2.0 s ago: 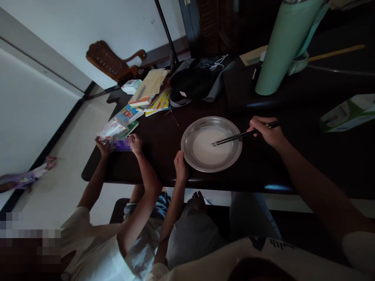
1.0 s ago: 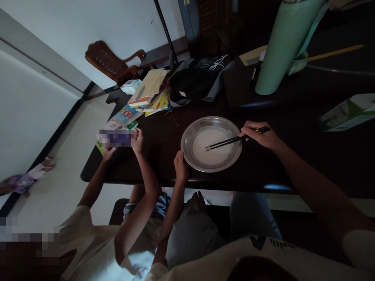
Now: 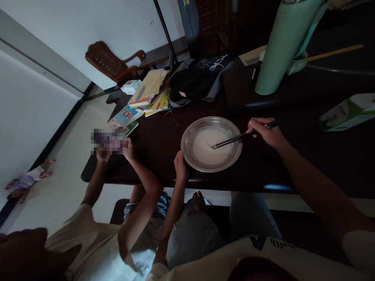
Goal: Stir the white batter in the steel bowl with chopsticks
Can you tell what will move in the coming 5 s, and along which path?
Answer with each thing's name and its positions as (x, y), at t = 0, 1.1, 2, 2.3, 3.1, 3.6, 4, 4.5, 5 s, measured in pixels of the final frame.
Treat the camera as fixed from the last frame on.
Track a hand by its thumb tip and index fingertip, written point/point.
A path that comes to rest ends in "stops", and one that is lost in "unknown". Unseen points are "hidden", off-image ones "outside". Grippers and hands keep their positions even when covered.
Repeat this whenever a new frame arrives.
right hand: (246, 122)/(246, 134) (247, 120)/(247, 131) (243, 126)/(243, 135) (247, 120)/(247, 132) (245, 123)/(246, 134) (240, 128)/(242, 137) (242, 126)/(242, 135) (243, 125)/(243, 133) (248, 120)/(248, 132)

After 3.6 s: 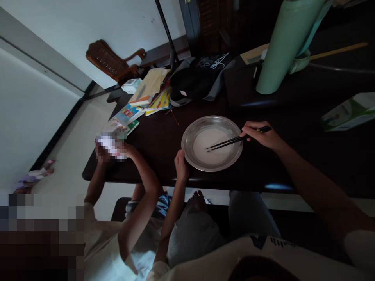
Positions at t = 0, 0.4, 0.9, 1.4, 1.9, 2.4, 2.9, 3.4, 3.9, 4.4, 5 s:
pair of black chopsticks: (240, 139) (240, 137) (242, 133) (249, 132) (246, 135) (241, 139) (239, 136) (246, 132) (246, 135) (240, 139) (246, 133)
right hand: (241, 127)/(243, 137) (243, 126)/(243, 134) (244, 125)/(244, 133) (249, 119)/(249, 132) (247, 122)/(247, 133) (243, 127)/(243, 136) (241, 127)/(242, 134) (246, 121)/(247, 131) (248, 120)/(248, 133) (242, 127)/(243, 136) (246, 122)/(247, 132)

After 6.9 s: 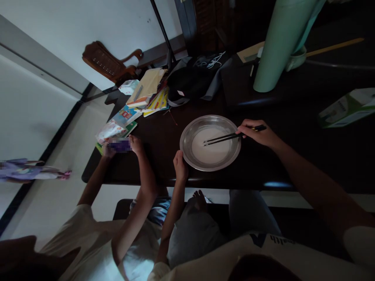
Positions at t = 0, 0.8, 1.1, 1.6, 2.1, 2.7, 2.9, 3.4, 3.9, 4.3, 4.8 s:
pair of black chopsticks: (236, 135) (238, 139) (247, 132) (245, 134) (241, 136) (236, 135) (246, 133) (243, 136) (239, 138) (243, 136) (239, 137)
right hand: (237, 128)/(239, 134) (238, 127)/(239, 136) (247, 118)/(247, 131) (245, 120)/(245, 132) (242, 123)/(243, 135) (237, 128)/(238, 135) (247, 118)/(247, 132) (244, 122)/(244, 134) (239, 126)/(240, 136) (243, 123)/(242, 134) (239, 126)/(241, 135)

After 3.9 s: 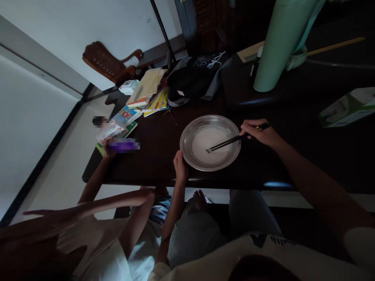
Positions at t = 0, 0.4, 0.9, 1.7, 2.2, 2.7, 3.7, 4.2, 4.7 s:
pair of black chopsticks: (239, 138) (243, 135) (239, 137) (244, 135) (241, 136) (237, 138) (241, 130) (240, 127) (240, 126)
left hand: (181, 150)/(183, 161) (181, 150)/(183, 160) (181, 149)/(183, 160) (181, 150)/(183, 160) (181, 150)/(183, 160) (181, 150)/(183, 160) (184, 135)/(183, 141) (184, 122)/(183, 127) (182, 117)/(179, 125)
right hand: (239, 126)/(241, 136) (243, 122)/(243, 134) (239, 126)/(241, 135) (245, 119)/(245, 132) (241, 124)/(241, 134) (238, 127)/(239, 136) (243, 120)/(243, 128) (244, 116)/(243, 127) (243, 114)/(241, 126)

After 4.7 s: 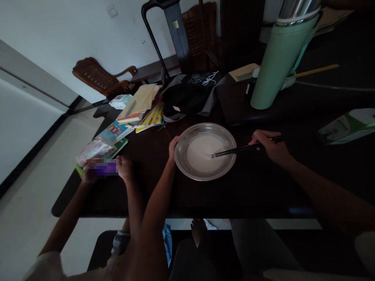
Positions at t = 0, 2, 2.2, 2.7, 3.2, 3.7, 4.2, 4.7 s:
pair of black chopsticks: (248, 147) (243, 144) (225, 146) (227, 147) (227, 149) (226, 151) (222, 149) (225, 150)
left hand: (181, 135)/(177, 143) (92, 164)/(89, 161) (93, 164)/(90, 159) (167, 135)/(170, 140) (176, 133)/(178, 137) (166, 136)/(167, 140) (92, 162)/(91, 159) (91, 163)/(90, 159)
right hand: (250, 134)/(249, 147) (251, 132)/(244, 144) (229, 147)/(226, 148) (230, 150)/(227, 151) (231, 149)/(227, 152) (231, 152)/(227, 153) (230, 152)/(224, 150) (233, 150)/(228, 151)

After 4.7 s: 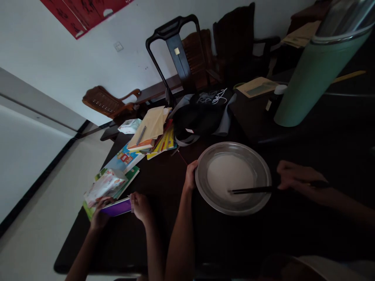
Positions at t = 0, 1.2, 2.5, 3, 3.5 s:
pair of black chopsticks: (277, 188) (280, 172) (275, 178) (276, 181) (290, 183)
left hand: (105, 202)/(103, 198) (105, 204)/(107, 199) (200, 166)/(204, 163) (178, 174)/(184, 181) (204, 167)/(206, 171)
right hand: (287, 187)/(284, 192) (285, 169)/(279, 176) (277, 162)/(278, 178) (279, 165)/(279, 180) (295, 164)/(294, 181)

